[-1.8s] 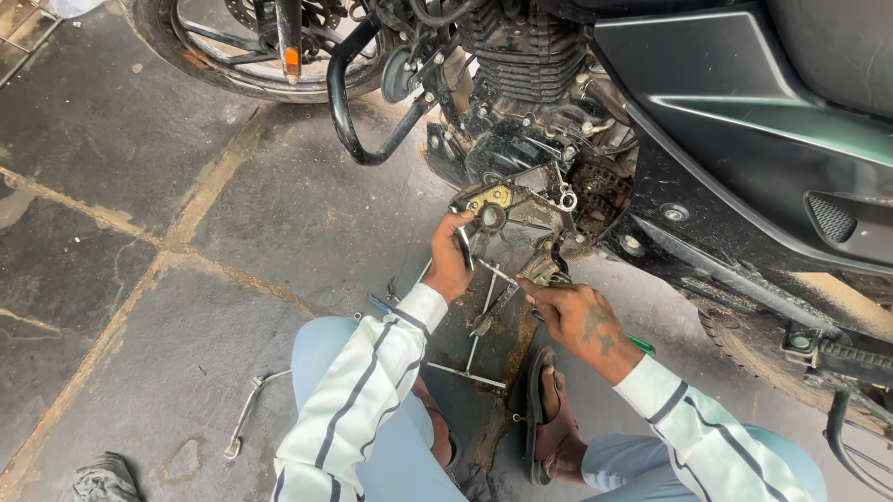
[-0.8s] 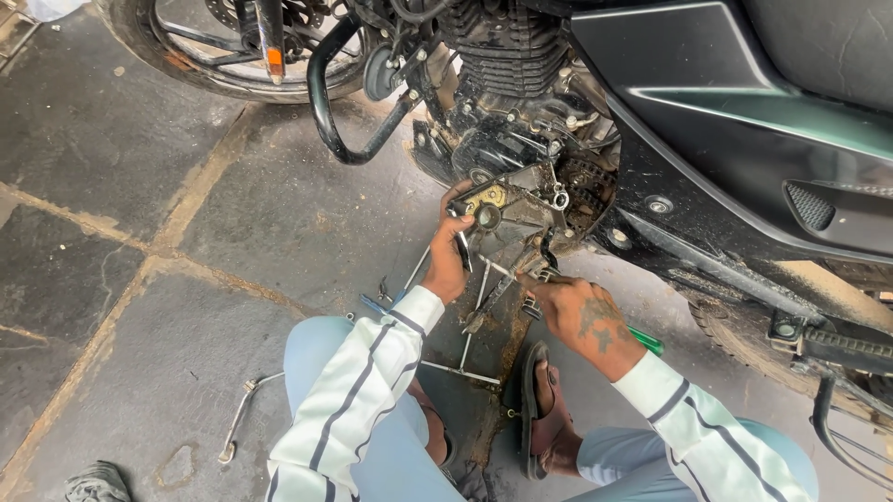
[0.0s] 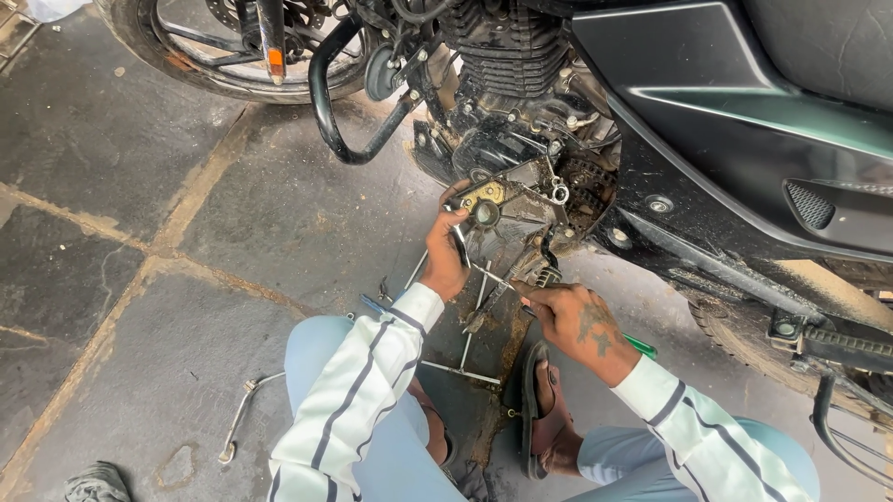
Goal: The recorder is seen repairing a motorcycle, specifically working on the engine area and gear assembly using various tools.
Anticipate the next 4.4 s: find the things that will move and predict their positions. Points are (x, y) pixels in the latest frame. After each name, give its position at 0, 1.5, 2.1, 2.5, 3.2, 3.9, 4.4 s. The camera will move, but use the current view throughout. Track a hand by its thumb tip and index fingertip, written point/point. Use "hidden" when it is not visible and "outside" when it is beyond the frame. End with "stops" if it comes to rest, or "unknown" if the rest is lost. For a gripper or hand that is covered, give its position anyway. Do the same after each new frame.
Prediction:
greasy black metal sprocket cover: (507, 216) (509, 216) (481, 222) (554, 266) (561, 267) (577, 281) (555, 285)
green-handled screwdriver: (562, 310) (567, 303) (579, 275) (640, 248) (655, 254) (656, 258) (646, 266)
left hand: (461, 212)/(470, 181) (470, 221)/(468, 186) (486, 256)/(464, 193) (526, 337)/(558, 260) (519, 300)/(571, 273) (544, 330)/(590, 289) (559, 330)/(544, 256)
right hand: (536, 303)/(514, 282) (549, 298)/(525, 267) (564, 273)/(559, 253) (625, 244)/(623, 226) (640, 245)/(640, 225) (644, 245)/(645, 226) (630, 258)/(628, 245)

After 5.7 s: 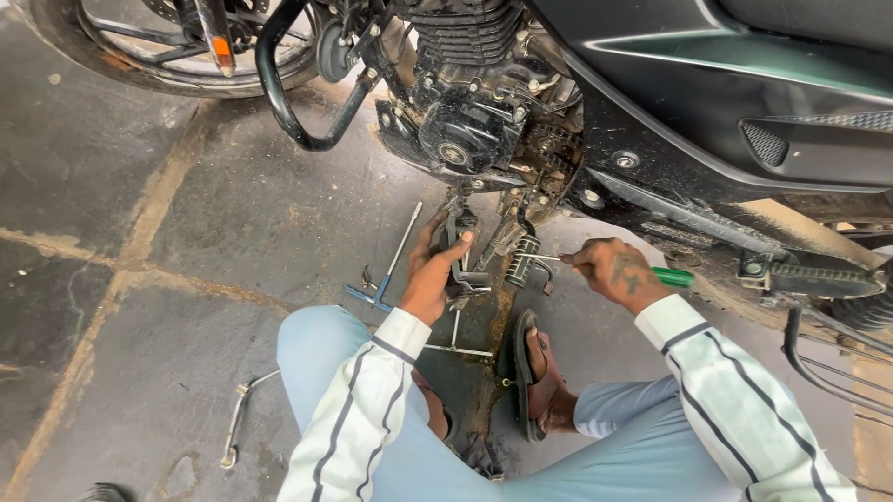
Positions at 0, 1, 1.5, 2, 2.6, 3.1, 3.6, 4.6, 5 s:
greasy black metal sprocket cover: (460, 248) (451, 207) (459, 198) (484, 206) (494, 223) (460, 203) (481, 208) (487, 217) (486, 218)
green-handled screwdriver: (603, 266) (567, 256) (552, 261) (571, 253) (581, 247) (582, 241) (562, 254) (551, 256) (556, 259)
left hand: (471, 242)/(447, 212) (438, 223)/(451, 192) (469, 248)/(459, 152) (404, 190)/(483, 172) (432, 199)/(507, 192) (461, 248)/(457, 176) (519, 270)/(453, 162) (532, 269)/(451, 173) (533, 265)/(448, 171)
right hand: (585, 261)/(569, 252) (542, 261)/(528, 242) (527, 261)/(520, 240) (542, 236)/(532, 257) (547, 243)/(537, 235) (559, 238)/(562, 211) (548, 254)/(536, 233) (545, 256)/(528, 233) (544, 257)/(524, 234)

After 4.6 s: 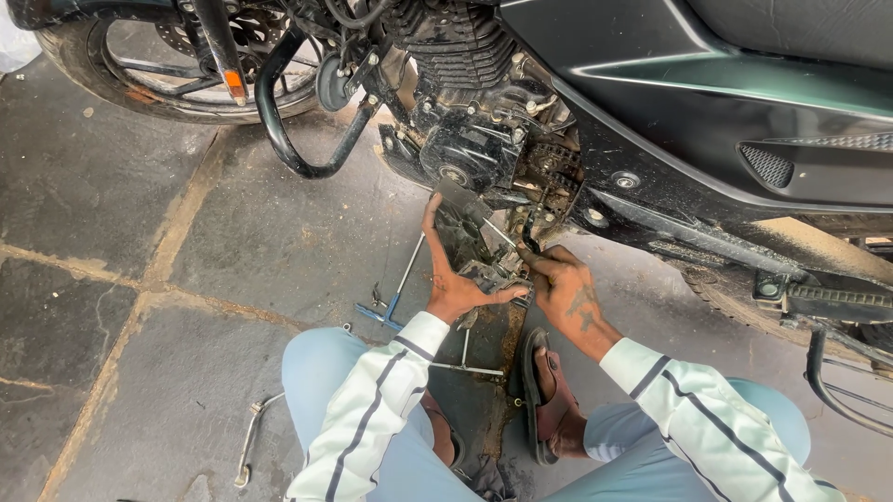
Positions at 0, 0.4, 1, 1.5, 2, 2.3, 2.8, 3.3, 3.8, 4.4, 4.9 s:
green-handled screwdriver: (546, 275) (551, 278) (559, 268) (551, 280) (555, 282) (556, 265) (557, 272) (568, 266) (563, 275) stops

